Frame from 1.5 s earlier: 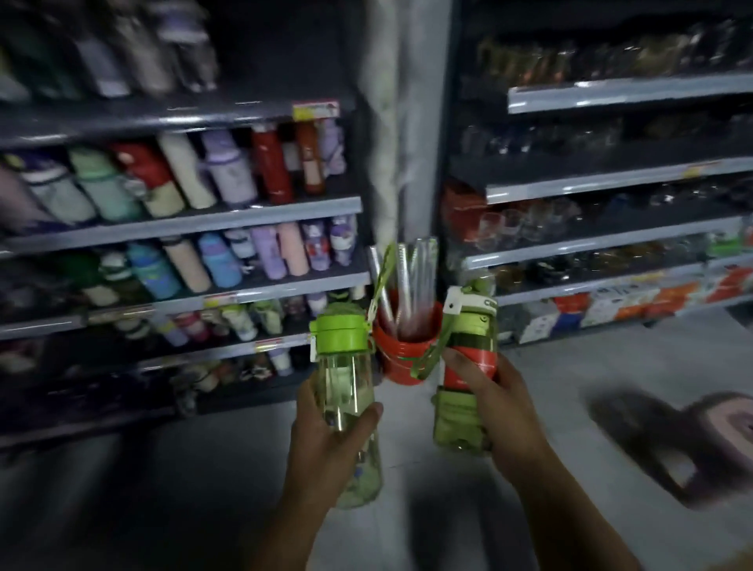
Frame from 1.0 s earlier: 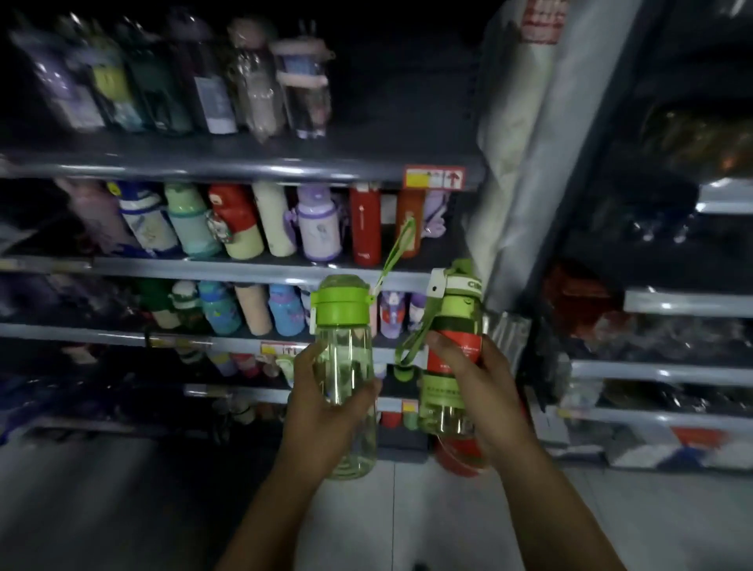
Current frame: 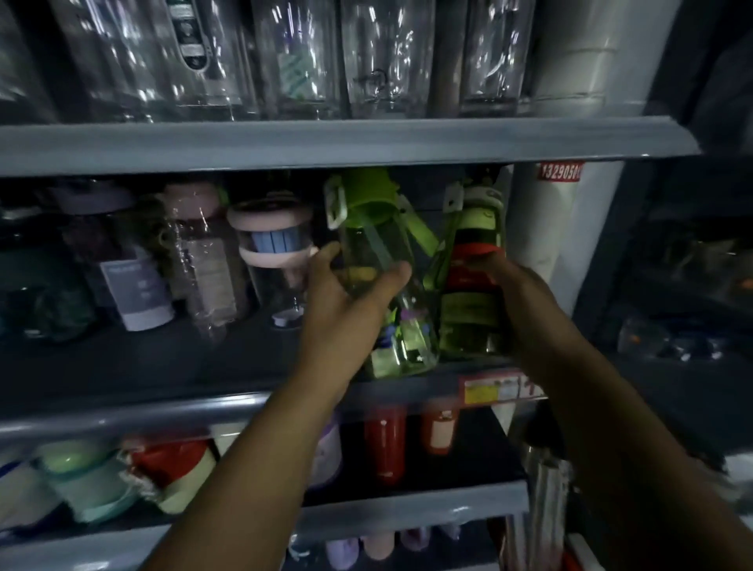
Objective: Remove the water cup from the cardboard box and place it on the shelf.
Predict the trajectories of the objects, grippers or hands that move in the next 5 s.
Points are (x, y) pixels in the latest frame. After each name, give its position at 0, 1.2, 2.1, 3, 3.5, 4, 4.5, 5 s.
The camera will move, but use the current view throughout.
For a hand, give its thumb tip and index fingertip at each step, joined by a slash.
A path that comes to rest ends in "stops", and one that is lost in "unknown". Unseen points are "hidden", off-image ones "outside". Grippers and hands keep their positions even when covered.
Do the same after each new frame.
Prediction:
clear bottle with bright green lid: (384, 274) (345, 224) (339, 216) stops
green bottle with red label: (473, 271) (401, 232) stops
left hand: (402, 270)/(358, 247) (367, 233)/(310, 208) (425, 300)/(405, 265) unknown
right hand: (468, 260)/(453, 261) (387, 241)/(407, 219) (448, 300)/(455, 273) unknown

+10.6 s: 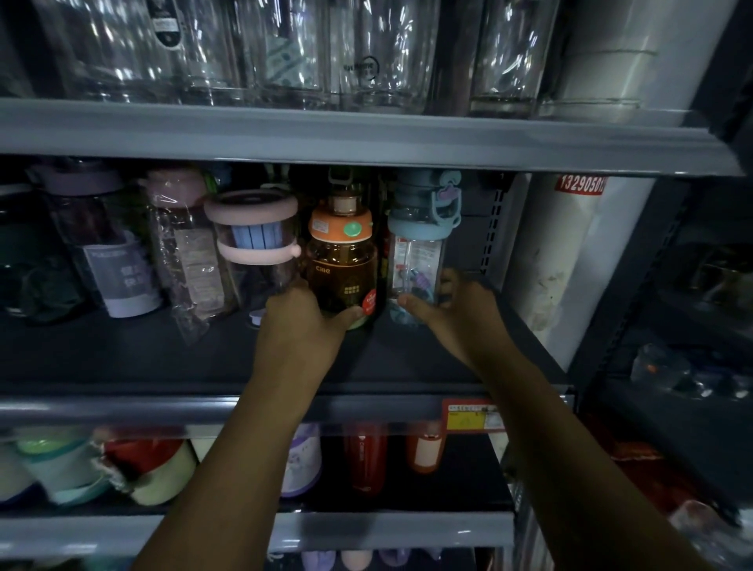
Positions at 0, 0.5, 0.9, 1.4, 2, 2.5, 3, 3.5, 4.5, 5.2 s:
clear bottle with bright green lid: (344, 209) (344, 209) (344, 209) (357, 215) (345, 222) (343, 181) (343, 181) (343, 181) hidden hidden
amber bottle with orange lid: (342, 263) (378, 272) (402, 269) (399, 270) (399, 270) (401, 267) (345, 265) (342, 262) hidden hidden
clear bottle with light blue lid: (419, 247) (446, 248) (471, 248) (469, 249) (469, 249) (468, 248) (425, 246) (419, 246) hidden hidden
left hand: (360, 308)/(327, 284) (386, 322)/(359, 291) (392, 327)/(386, 295) (350, 250)/(344, 251) (334, 277)/(324, 254) (418, 327)/(385, 261) (363, 308)/(316, 255) (357, 312)/(309, 267) unknown
right hand: (403, 297)/(418, 284) (431, 300)/(438, 294) (430, 304)/(455, 270) (444, 310)/(464, 275) (444, 311)/(466, 272) (452, 303)/(470, 272) (414, 306)/(431, 278) (402, 302)/(425, 280) unknown

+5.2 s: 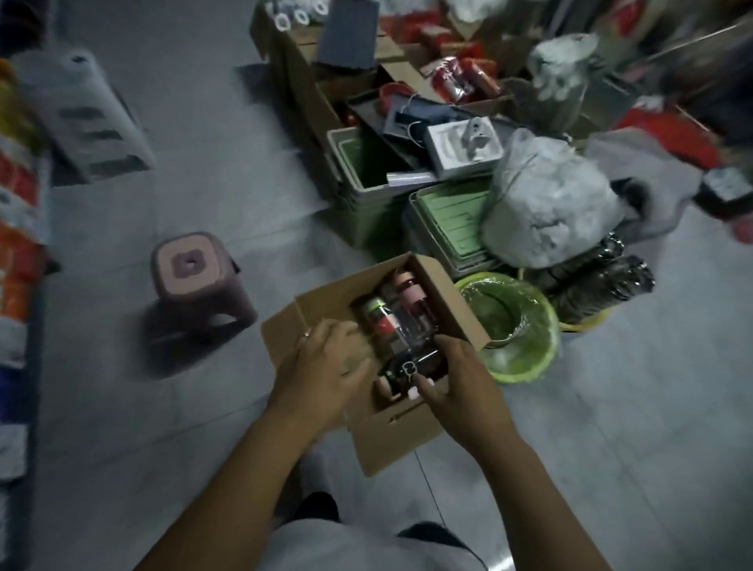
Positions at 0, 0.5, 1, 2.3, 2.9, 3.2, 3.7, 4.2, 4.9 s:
pink bottle with pink band: (414, 301) (414, 301) (409, 300) outside hidden hidden hidden hidden hidden
left hand: (368, 360)/(356, 327) (391, 313)/(378, 311) (399, 328)/(379, 342) unknown
right hand: (416, 380)/(430, 348) (411, 304)/(421, 289) (400, 313)/(420, 292) outside unknown

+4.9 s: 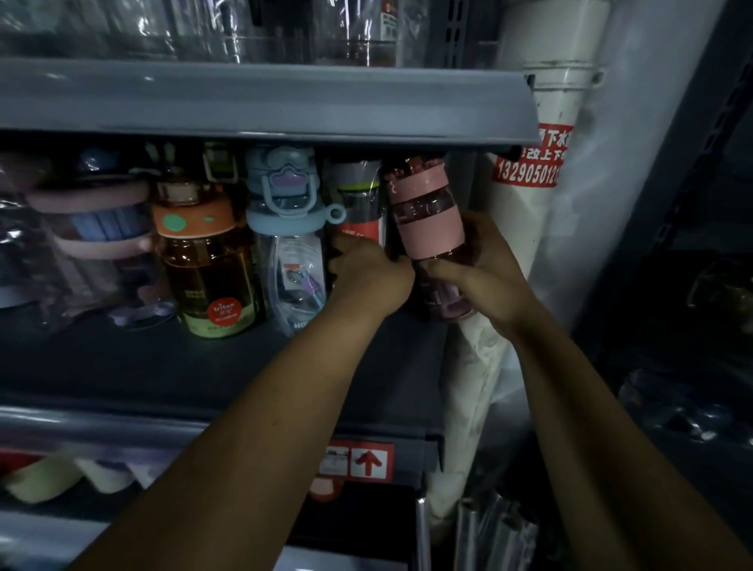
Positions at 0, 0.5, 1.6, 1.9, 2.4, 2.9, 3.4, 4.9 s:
pink bottle with pink band: (432, 237) (430, 239) (368, 258) stops
left hand: (399, 255)/(353, 241) (400, 308)/(374, 276) (356, 323)/(341, 297) (343, 326)/(336, 307) outside/(425, 491) unknown
right hand: (420, 267)/(445, 217) (419, 265)/(434, 222) (352, 307)/(389, 258) (366, 323)/(394, 273) (486, 564)/(525, 495) unknown

